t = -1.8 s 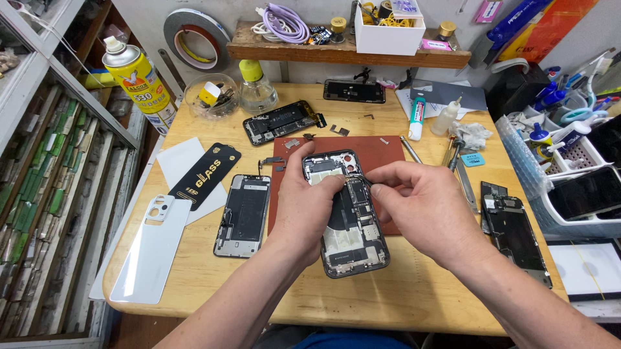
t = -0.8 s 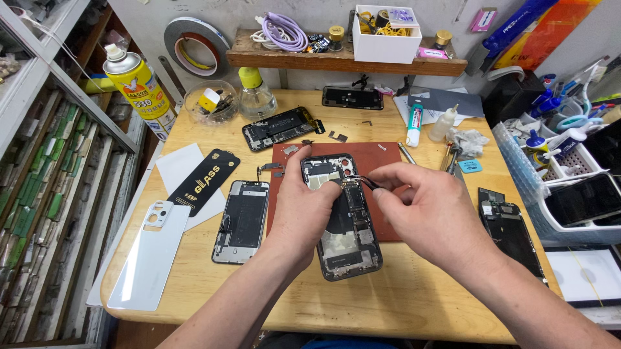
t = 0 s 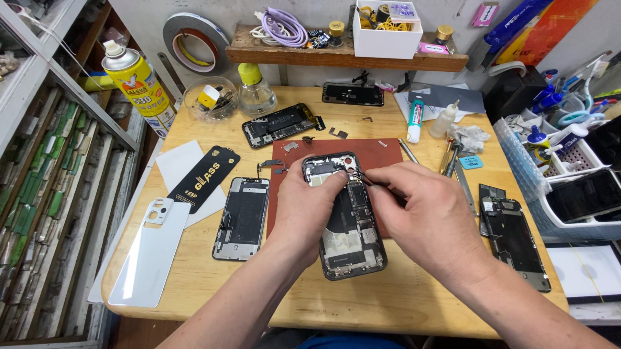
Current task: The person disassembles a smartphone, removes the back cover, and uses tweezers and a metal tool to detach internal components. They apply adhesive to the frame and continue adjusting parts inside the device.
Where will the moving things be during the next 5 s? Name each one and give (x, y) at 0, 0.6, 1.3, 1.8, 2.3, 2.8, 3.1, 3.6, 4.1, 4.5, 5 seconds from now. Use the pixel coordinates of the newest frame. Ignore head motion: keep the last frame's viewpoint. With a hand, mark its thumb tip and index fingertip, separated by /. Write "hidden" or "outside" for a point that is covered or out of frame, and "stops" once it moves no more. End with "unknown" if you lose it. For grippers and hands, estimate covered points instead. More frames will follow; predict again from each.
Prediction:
open phone chassis with charging coil: (344, 215) (345, 215) (346, 209) (348, 211) (349, 209) (351, 209) (354, 209) (355, 220) (345, 202) (360, 195) (357, 198)
black curved tweezers: (382, 188) (368, 181) (368, 174) (370, 177) (371, 180) (369, 180) (372, 180) (372, 176) (385, 189) (394, 187) (400, 187)
small flex cable with gold pads: (271, 163) (271, 163) (271, 163) (271, 163) (271, 163) (271, 163) (271, 163) (271, 163) (271, 163) (288, 167) (276, 162)
left hand: (344, 172)/(328, 158) (343, 170)/(334, 170) (340, 163)/(336, 162) (342, 165)/(340, 166) (338, 165)/(341, 165) (339, 164)/(345, 165) (343, 164)/(345, 164) (346, 177)/(347, 177) (317, 177)/(310, 179) (291, 176)/(282, 173) (259, 166)/(266, 150)
right hand: (375, 190)/(369, 173) (373, 189)/(371, 184) (375, 184)/(367, 179) (376, 186)/(367, 181) (365, 190)/(365, 175) (365, 189)/(367, 173) (370, 187)/(375, 177) (372, 184)/(368, 175) (364, 197)/(362, 197) (373, 193)/(374, 193) (381, 189)/(379, 193)

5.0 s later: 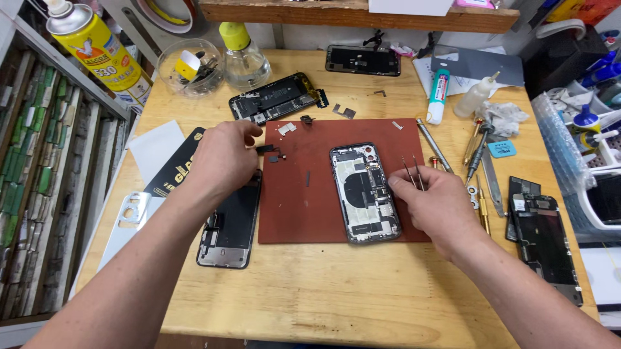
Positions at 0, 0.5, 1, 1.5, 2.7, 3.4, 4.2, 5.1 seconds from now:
open phone chassis with charging coil: (366, 193) (366, 193) (366, 193) (366, 193) (366, 193) (360, 192) (345, 195) (359, 193)
black curved tweezers: (415, 178) (423, 168) (412, 172) (412, 180) hidden hidden (388, 196) (404, 143)
small flex cable with gold pads: (268, 149) (266, 129) (311, 107) (314, 114) (287, 162) (279, 158) (280, 141) (280, 141)
left hand: (249, 151)/(257, 131) (261, 142)/(259, 134) (309, 117)/(329, 100) (313, 128)/(335, 107) (274, 172)/(267, 175) (281, 161)/(279, 150) (337, 178)/(344, 175) (357, 158)/(368, 145)
right hand: (393, 181)/(390, 184) (397, 171)/(393, 176) (389, 176)/(384, 182) (389, 185)/(384, 191) (339, 233)/(386, 163) (356, 241)/(383, 162) (359, 204)/(375, 169) (407, 163)/(401, 139)

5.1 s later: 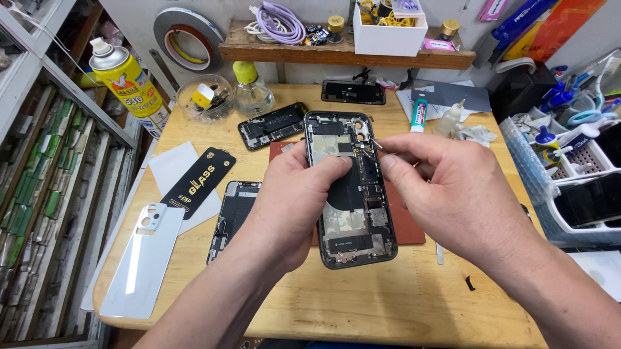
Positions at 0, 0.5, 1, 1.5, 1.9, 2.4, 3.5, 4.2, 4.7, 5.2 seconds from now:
open phone chassis with charging coil: (349, 189) (344, 198) (345, 200) (345, 201) (339, 214) (338, 218) (338, 215) (346, 215) (355, 204) (354, 198)
black curved tweezers: (382, 149) (380, 155) (390, 156) (384, 162) (381, 171) (378, 177) (372, 184) (375, 190) (386, 170) (391, 166)
left hand: (346, 160)/(355, 151) (356, 161)/(354, 155) (344, 163)/(347, 156) (348, 161)/(351, 160) (345, 172)/(349, 173) (345, 170)/(352, 180) (343, 179)/(353, 190) (335, 187)/(347, 193) (355, 178)/(362, 171) (360, 173)/(365, 168)
right hand: (385, 163)/(380, 147) (387, 162)/(378, 144) (387, 169)/(377, 145) (383, 172)/(373, 154) (380, 179)/(371, 161) (385, 183)/(366, 163) (380, 187)/(367, 178) (380, 191)/(367, 189) (395, 182)/(388, 165) (403, 175)/(394, 168)

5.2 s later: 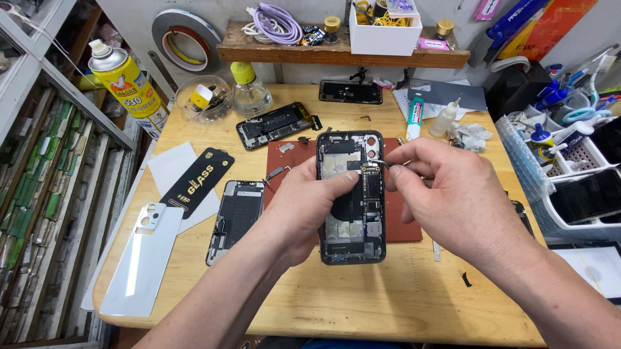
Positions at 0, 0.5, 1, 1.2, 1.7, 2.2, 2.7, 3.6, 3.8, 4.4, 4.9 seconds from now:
open phone chassis with charging coil: (351, 197) (356, 199) (329, 218) (328, 223) (328, 214) (328, 213) (327, 213) (322, 208) (322, 208) (327, 196) (322, 203)
black curved tweezers: (387, 165) (389, 162) (386, 175) (376, 185) (387, 209) stops
flat metal pry blade: hidden hidden (461, 186) (461, 186) (461, 186) (453, 169) (460, 137) (451, 100) (438, 118) (468, 128) (483, 146)
translucent squeeze bottle with needle tip: (444, 118) (444, 118) (444, 118) (444, 118) (444, 118) (444, 118) (444, 118) (425, 107) (410, 140) (412, 146) (414, 154)
left hand: (357, 172)/(362, 167) (352, 180)/(358, 168) (324, 196)/(331, 189) (325, 204)/(326, 198) (329, 198)/(332, 195) (329, 197)/(332, 195) (336, 200)/(332, 193) (329, 194)/(332, 186) (332, 190)/(338, 183) (335, 171)/(345, 165) (333, 173)/(344, 162)
right hand: (399, 173)/(390, 167) (391, 178)/(391, 164) (384, 182)/(392, 176) (372, 193)/(383, 188) (468, 184)/(478, 175) (463, 192)/(470, 199) (462, 144)/(460, 145) (430, 106)/(426, 105) (411, 124)/(407, 133) (406, 154)/(407, 133) (408, 158)/(407, 128)

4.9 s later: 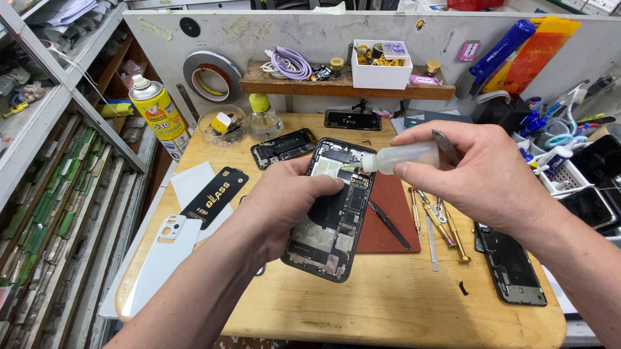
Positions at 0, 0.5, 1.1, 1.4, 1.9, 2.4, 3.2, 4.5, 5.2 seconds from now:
open phone chassis with charging coil: (330, 209) (328, 206) (330, 207) (327, 209) (327, 212) (330, 215) (328, 231) (330, 236) (329, 238)
flat metal pry blade: (444, 146) (445, 146) (448, 152) (452, 152) (447, 160) (481, 141) (504, 136) (376, 180) (368, 181)
translucent squeeze bottle with needle tip: (403, 158) (403, 161) (403, 168) (408, 166) (405, 175) (442, 145) (481, 141) (426, 145) (426, 145)
left hand: (340, 183)/(349, 176) (340, 181)/(349, 175) (341, 182)/(350, 177) (339, 185)/(347, 180) (340, 188)/(343, 187) (340, 194)/(341, 190) (337, 209)/(340, 211) (341, 225)/(338, 218) (340, 227)/(336, 219)
right hand: (401, 171)/(400, 148) (401, 170)/(398, 152) (401, 175)/(398, 160) (407, 176)/(401, 158) (402, 184)/(400, 169) (453, 138)/(440, 143) (477, 144)/(485, 144) (363, 193)/(358, 189) (355, 202)/(354, 200)

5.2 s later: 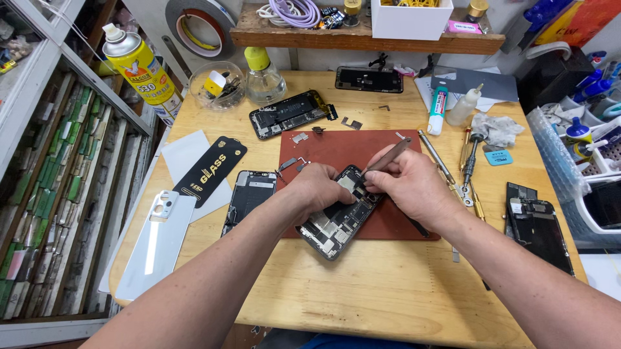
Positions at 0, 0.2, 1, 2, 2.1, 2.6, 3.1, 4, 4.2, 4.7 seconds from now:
open phone chassis with charging coil: (340, 212) (340, 211) (341, 212) (339, 213) (339, 212) (340, 212) (340, 213) (352, 208) stops
flat metal pry blade: (388, 156) (386, 157) (373, 151) (361, 151) (362, 149) (359, 150) (369, 152) (381, 202) (360, 207) (373, 207)
left hand: (352, 201)/(348, 191) (355, 200)/(350, 191) (353, 201)/(348, 192) (352, 199)/(347, 192) (353, 200)/(348, 192) (353, 201)/(347, 192) (354, 201)/(347, 193) (339, 201)/(342, 188) (336, 207)/(330, 189) (333, 210)/(315, 171)
right hand: (370, 174)/(369, 171) (369, 174)/(369, 171) (360, 175)/(358, 171) (356, 176)/(354, 174) (356, 175)/(355, 173) (357, 179)/(356, 175) (364, 178)/(361, 175) (365, 204)/(364, 188) (359, 220)/(357, 204) (360, 206)/(363, 192)

